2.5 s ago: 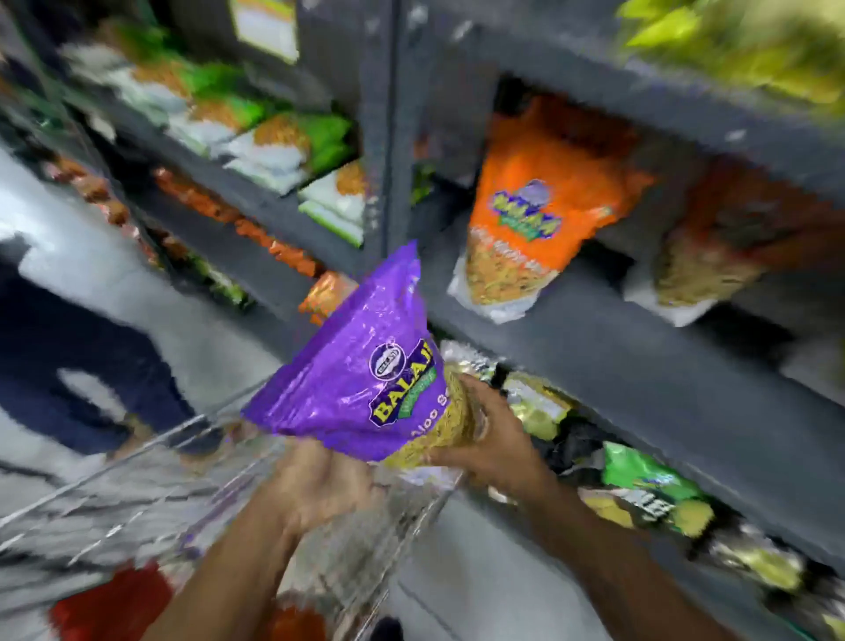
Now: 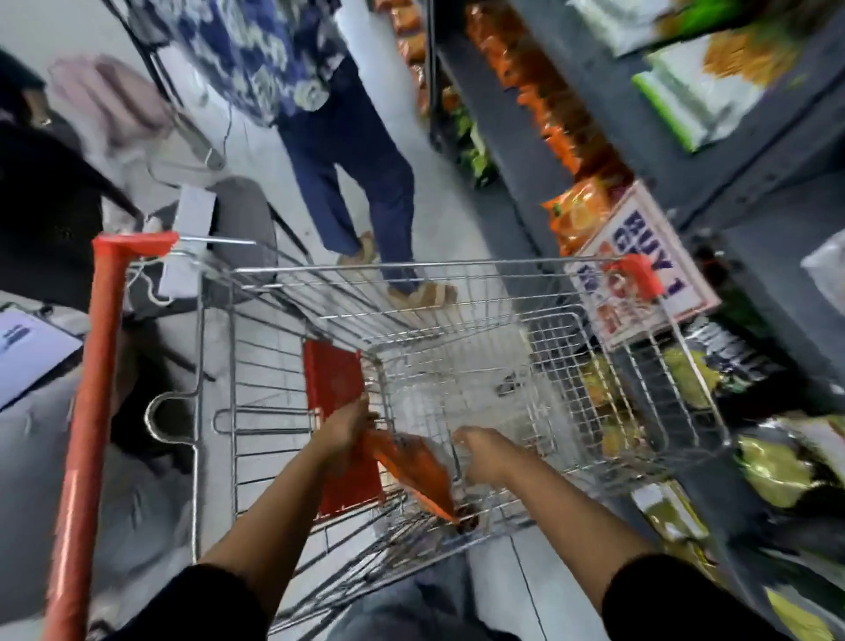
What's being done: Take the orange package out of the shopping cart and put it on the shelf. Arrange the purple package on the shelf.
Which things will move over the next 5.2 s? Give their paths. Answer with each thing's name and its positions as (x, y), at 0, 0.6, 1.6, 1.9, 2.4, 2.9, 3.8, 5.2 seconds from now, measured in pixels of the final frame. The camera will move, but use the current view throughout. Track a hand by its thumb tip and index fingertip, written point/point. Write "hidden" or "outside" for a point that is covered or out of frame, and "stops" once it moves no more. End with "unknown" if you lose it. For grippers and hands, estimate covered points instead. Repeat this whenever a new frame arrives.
orange Balaji Tikha Mitha Mix package: (412, 472) (425, 420) (518, 387) outside outside outside outside outside
left hand: (371, 389)/(386, 416) (395, 412)/(403, 402) (448, 348)/(450, 357) (726, 296)/(744, 320) outside outside outside outside
right hand: (459, 473)/(453, 443) (447, 458)/(453, 434) (562, 417)/(564, 406) outside outside outside outside outside

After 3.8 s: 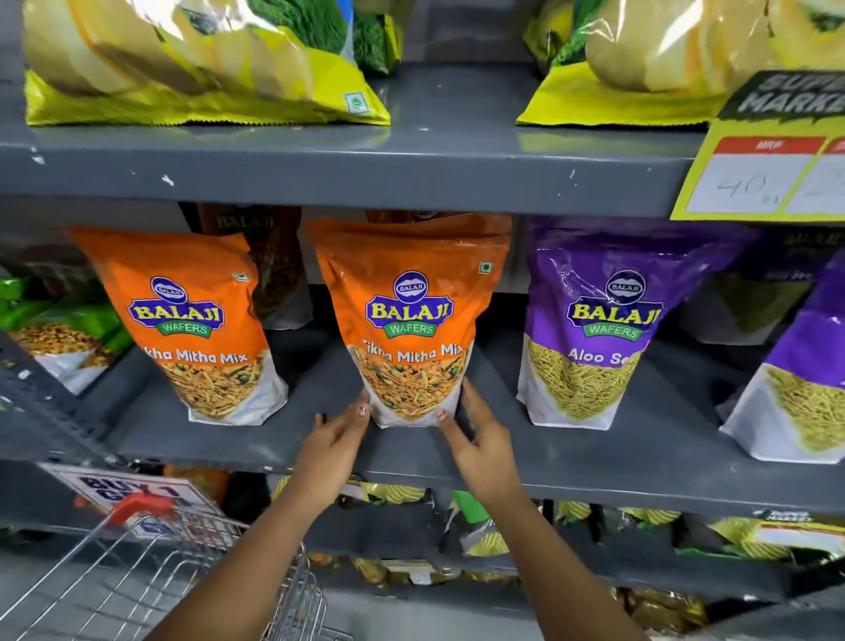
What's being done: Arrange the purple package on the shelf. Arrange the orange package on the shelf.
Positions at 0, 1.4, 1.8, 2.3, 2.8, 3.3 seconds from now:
purple Balaji Aloo Sev package: (601, 324) (628, 325) (642, 325) (635, 323) (642, 328) (642, 328)
orange Balaji Tikha Mitha Mix package: (411, 320) (418, 318) (418, 318) (418, 318) (418, 318) (429, 319)
left hand: (365, 404)/(367, 389) (603, 429)/(572, 382) (599, 428)/(572, 388) (587, 420)/(562, 381) (404, 432)/(396, 409) (426, 423)/(397, 376)
right hand: (439, 412)/(455, 376) (651, 421)/(661, 392) (663, 422)/(664, 400) (655, 421)/(654, 398) (545, 441)/(541, 437) (454, 407)/(476, 369)

